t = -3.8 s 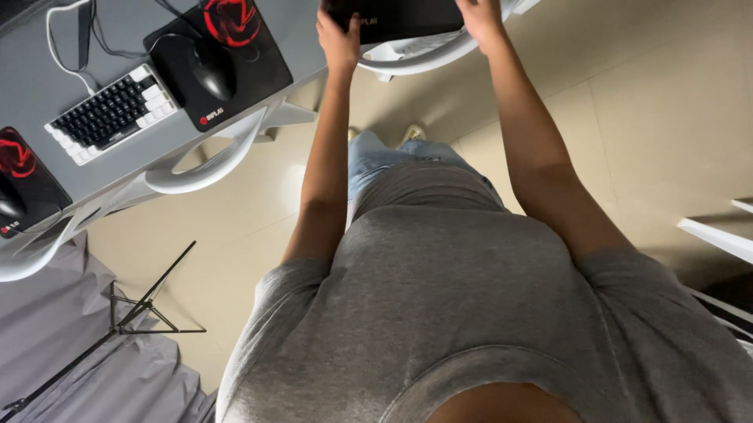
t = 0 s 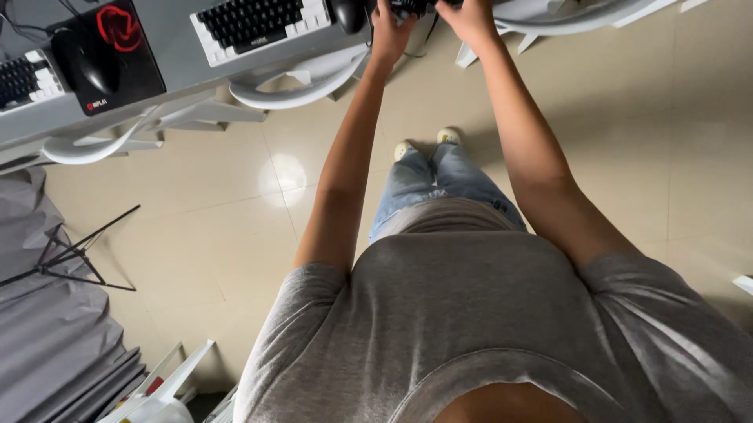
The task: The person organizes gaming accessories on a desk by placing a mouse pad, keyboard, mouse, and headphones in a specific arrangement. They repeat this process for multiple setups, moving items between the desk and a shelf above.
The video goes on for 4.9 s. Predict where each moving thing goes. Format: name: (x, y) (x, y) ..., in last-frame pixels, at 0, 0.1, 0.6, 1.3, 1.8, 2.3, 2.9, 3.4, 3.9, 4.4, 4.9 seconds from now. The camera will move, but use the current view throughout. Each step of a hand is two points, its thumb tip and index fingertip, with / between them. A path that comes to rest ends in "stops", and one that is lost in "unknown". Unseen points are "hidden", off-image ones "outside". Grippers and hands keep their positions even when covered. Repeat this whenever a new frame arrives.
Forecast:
black headphones with blue lights: (412, 6) outside outside outside outside outside outside outside outside hidden hidden
left hand: (415, 14)/outside (413, 13)/outside (405, 34)/(367, 3) (434, 55)/(392, 14) outside outside outside outside outside unknown
right hand: (434, 6)/outside (427, 12)/outside (419, 24)/outside (452, 35)/outside outside outside outside outside unknown

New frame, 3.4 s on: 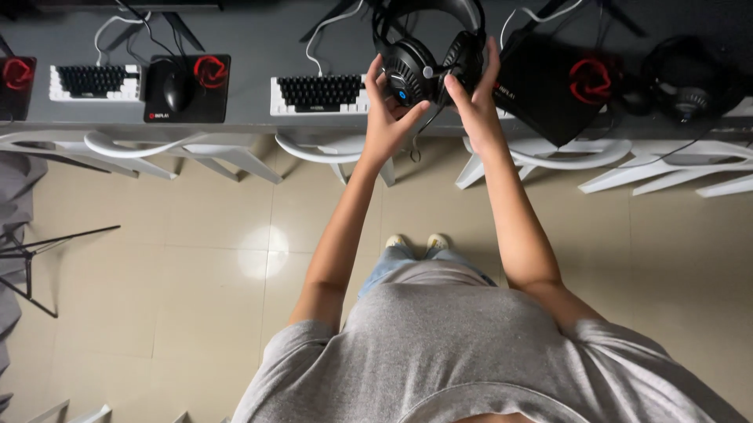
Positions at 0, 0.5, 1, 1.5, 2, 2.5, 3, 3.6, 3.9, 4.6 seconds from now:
black headphones with blue lights: (431, 52) outside outside outside outside outside hidden hidden hidden hidden
black and white keyboard: (321, 95) (321, 95) (321, 95) (321, 95) (321, 95) (321, 95) (321, 95) (433, 149) (443, 144) (435, 146)
left hand: (426, 104)/(378, 54) outside outside outside outside outside (429, 52)/(429, 28) (399, 147)/(389, 131) (399, 150)/(379, 136) (384, 142)/(368, 136)
right hand: (450, 79)/(491, 42) outside outside outside outside outside (449, 64)/(443, 56) (483, 148)/(491, 129) (499, 141)/(512, 125) (485, 137)/(492, 143)

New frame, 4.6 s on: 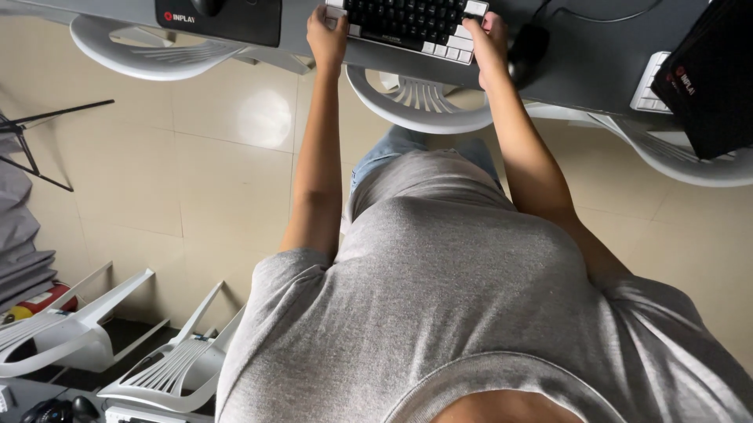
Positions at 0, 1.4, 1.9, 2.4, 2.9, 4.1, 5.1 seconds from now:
stack of black and red mouse pads: (712, 82) (712, 82) (630, 28) outside outside (663, 8) (663, 8)
black mouse pad with red logo: hidden hidden hidden hidden outside outside (491, 11)
black and white keyboard: (406, 24) outside stops
black wired mouse: (527, 49) (527, 49) (527, 49) (527, 49) (527, 49) outside outside
left hand: (342, 14)/(321, 3) (455, 68)/(461, 59) (513, 42)/(520, 23) (507, 18)/outside (495, 19)/outside (403, 30)/(401, 7) (475, 12)/outside
right hand: (467, 19)/(475, 27) (475, 55)/(473, 44) (589, 68)/(597, 61) (575, 64)/(589, 60) (569, 48)/(580, 50) (508, 16)/outside (529, 3)/outside

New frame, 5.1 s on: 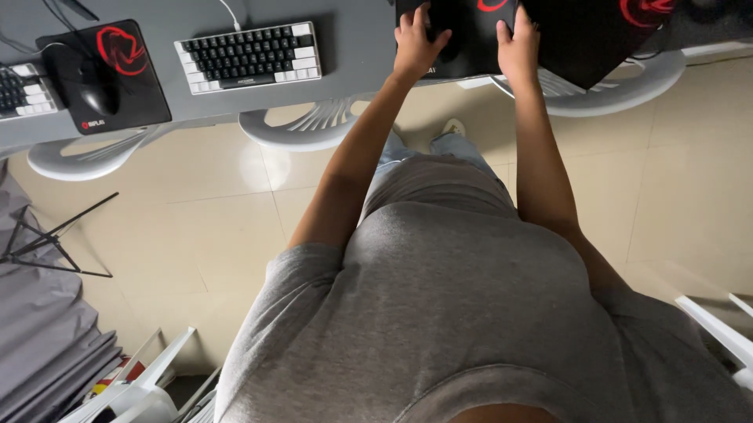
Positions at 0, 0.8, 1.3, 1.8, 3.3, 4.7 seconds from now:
black mouse pad with red logo: (461, 33) (455, 31) (414, 31) (422, 21) (438, 17) (367, 14)
black wired mouse: (426, 26) (342, 28) stops
left hand: (447, 35)/(426, 1) (397, 23)/(390, 19) (350, 27)/(345, 14) (372, 50)/(373, 32) (396, 77)/(395, 76) (383, 91)/(385, 89)
right hand: (498, 20)/outside (499, 12)/outside (465, 24)/(471, 7) (477, 34)/outside (447, 75)/(448, 70) (426, 84)/(425, 80)

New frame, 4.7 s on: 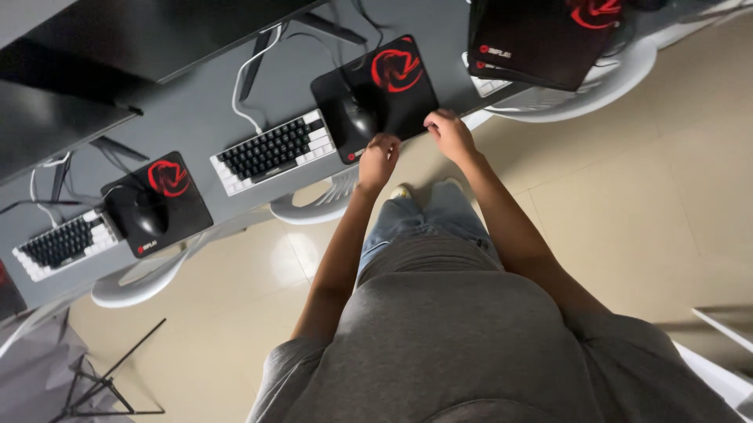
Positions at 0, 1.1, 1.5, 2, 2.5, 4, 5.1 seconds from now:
black headphones with blue lights: hidden (544, 4) (544, 4) (544, 4) (544, 4) (544, 4) (348, 16)
stack of black and red mouse pads: (544, 38) (491, 32) (501, 39) (427, 65) (488, 43) outside outside
left hand: (396, 146)/(397, 144) (391, 70)/(365, 56) (388, 71)/(367, 80) (350, 90)/(351, 102) (372, 82)/(369, 90) (386, 43)/(372, 42) (367, 45)/(327, 38)
right hand: (430, 126)/(428, 123) (478, 63)/(490, 43) (477, 61)/(492, 50) (425, 80)/(431, 53) (466, 64)/(481, 43) (481, 25)/outside (374, 48)/outside

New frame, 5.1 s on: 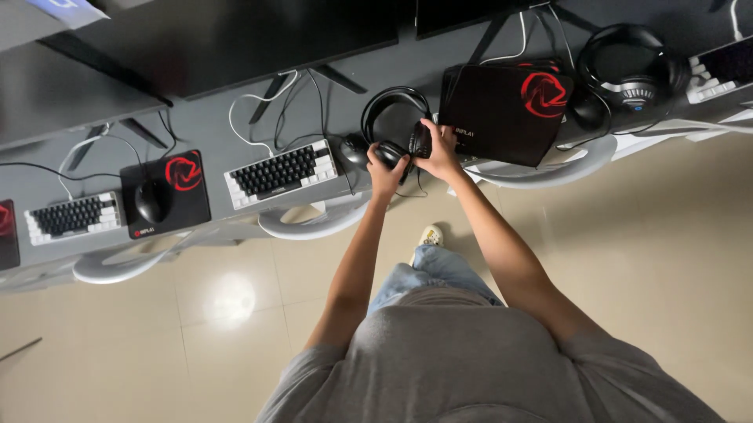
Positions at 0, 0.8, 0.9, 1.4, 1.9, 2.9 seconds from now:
black headphones with blue lights: (397, 127) (415, 102) (421, 86) outside outside outside
left hand: (408, 158)/(374, 143) (407, 138)/(378, 107) (412, 123)/(378, 89) (411, 1)/outside outside outside
right hand: (414, 162)/(424, 119) (421, 145)/(449, 97) (427, 128)/(455, 80) outside outside outside

